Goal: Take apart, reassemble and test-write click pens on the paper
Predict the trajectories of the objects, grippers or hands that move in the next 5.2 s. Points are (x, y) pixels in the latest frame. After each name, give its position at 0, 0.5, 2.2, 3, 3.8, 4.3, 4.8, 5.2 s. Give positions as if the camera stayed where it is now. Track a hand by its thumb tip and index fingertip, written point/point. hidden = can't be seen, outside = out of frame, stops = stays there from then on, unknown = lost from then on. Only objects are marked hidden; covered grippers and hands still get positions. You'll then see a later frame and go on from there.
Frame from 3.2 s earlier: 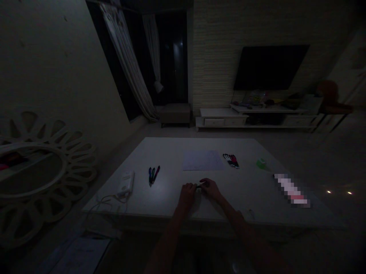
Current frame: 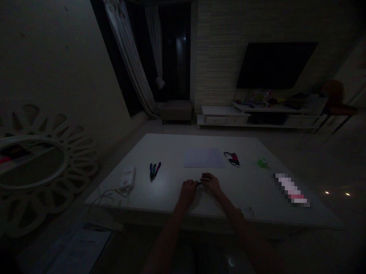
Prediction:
black pen grip section: (200, 183) (200, 183) (201, 182) (201, 183) (220, 178) (208, 175) stops
right hand: (201, 180)/(202, 176) (200, 181)/(201, 178) (202, 177)/(204, 186) (201, 179)/(203, 184) (221, 179)/(221, 177) (211, 174)/(210, 173) (212, 180)/(210, 180) (209, 177)/(209, 176)

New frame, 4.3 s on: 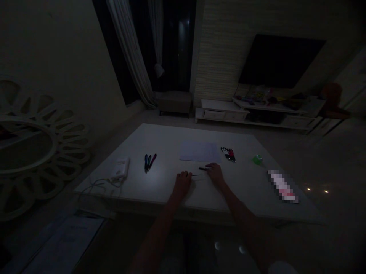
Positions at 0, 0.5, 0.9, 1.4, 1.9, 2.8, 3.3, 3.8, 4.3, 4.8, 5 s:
thin ink refill: (196, 175) (197, 175) (197, 175) (197, 178) (200, 173) stops
left hand: (190, 179)/(192, 176) (190, 179)/(192, 177) (190, 179)/(192, 176) (191, 180)/(193, 178) (189, 180)/(192, 178) (198, 178)/(200, 173) unknown
right hand: (206, 169)/(205, 167) (207, 174)/(206, 174) (205, 171)/(205, 170) (203, 179)/(202, 179) (208, 174)/(207, 173) unknown

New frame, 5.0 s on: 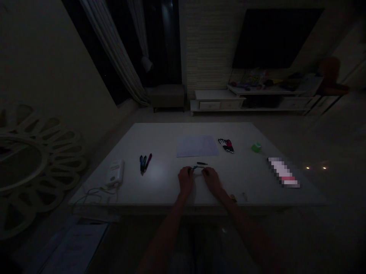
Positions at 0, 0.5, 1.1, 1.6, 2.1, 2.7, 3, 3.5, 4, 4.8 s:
click pen barrel: (192, 170) (194, 171) (194, 171) (193, 170) (185, 167) (181, 169) (180, 169) (182, 168) (191, 168) (194, 168)
left hand: (192, 171)/(192, 169) (194, 172)/(195, 170) (195, 173)/(196, 170) (195, 172)/(196, 169) (186, 169)/(187, 166) (180, 169)/(181, 168) (181, 169)/(181, 168) (182, 169)/(183, 168) (192, 170)/(192, 167) (194, 172)/(196, 169)
right hand: (203, 172)/(202, 171) (206, 170)/(204, 169) (203, 168)/(203, 168) (204, 168)/(201, 165) (199, 176)/(198, 173) (187, 175)/(185, 175) (190, 175)/(188, 174) (195, 172)/(194, 172) (203, 166)/(202, 165) (204, 166)/(205, 164)

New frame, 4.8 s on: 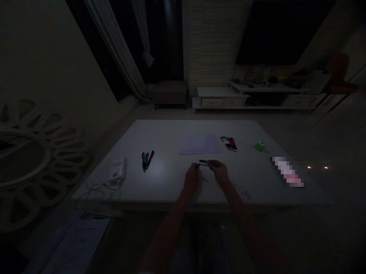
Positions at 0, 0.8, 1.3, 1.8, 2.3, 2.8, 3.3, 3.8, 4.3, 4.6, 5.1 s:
thin ink refill: (204, 165) (204, 166) (203, 165) (201, 165) (202, 163) (206, 160) (204, 161) (203, 160) (201, 163) (199, 164) (197, 161)
right hand: (207, 164)/(208, 162) (203, 165)/(203, 165) (207, 166)/(206, 165) (206, 165)/(206, 165) (206, 166)/(204, 166) (210, 164)/(208, 163) (214, 163)/(209, 162) (214, 162)/(209, 160) (206, 162)/(202, 162) (202, 164)/(197, 160) (205, 163)/(205, 164)

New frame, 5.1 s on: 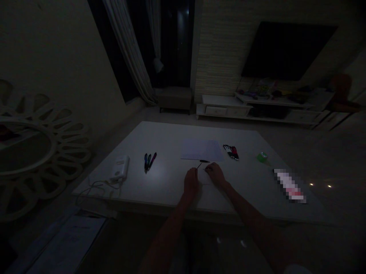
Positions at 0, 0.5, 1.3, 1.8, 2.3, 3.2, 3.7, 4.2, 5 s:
black pen grip section: (204, 161) (204, 161) (204, 161) (204, 161) (204, 161) (211, 164) (205, 170) (206, 172) (206, 173)
thin ink refill: (199, 166) (206, 168) (206, 169) (205, 172) (201, 167) (204, 168) hidden hidden hidden
left hand: (196, 172)/(198, 172) (199, 176)/(202, 176) (199, 178)/(202, 176) (199, 177)/(202, 176) (197, 173)/(199, 173) (198, 175)/(201, 175) (201, 176)/(203, 173) stops
right hand: (207, 169)/(207, 170) (215, 167)/(211, 166) (210, 167)/(209, 168) (208, 173)/(205, 167) (204, 161)/(204, 161) (213, 164)/(213, 164) (207, 170)/(206, 170) stops

